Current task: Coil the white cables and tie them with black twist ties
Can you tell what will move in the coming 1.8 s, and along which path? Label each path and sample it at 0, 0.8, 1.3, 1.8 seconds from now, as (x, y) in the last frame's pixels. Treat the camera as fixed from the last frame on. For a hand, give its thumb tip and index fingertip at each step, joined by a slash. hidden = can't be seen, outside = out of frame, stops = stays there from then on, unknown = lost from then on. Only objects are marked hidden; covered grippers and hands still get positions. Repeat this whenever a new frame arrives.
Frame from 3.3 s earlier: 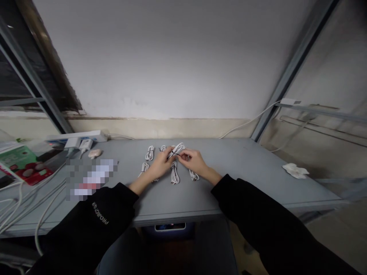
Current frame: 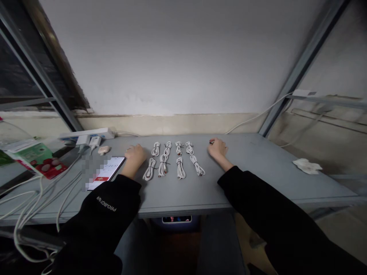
left hand: (141, 153)/(139, 150) (161, 146)/(158, 142) (158, 151)/(157, 145) (153, 144)/(157, 144)
right hand: (213, 145)/(210, 142) (209, 145)/(210, 139) (206, 145)/(206, 139) (205, 144)/(204, 138)

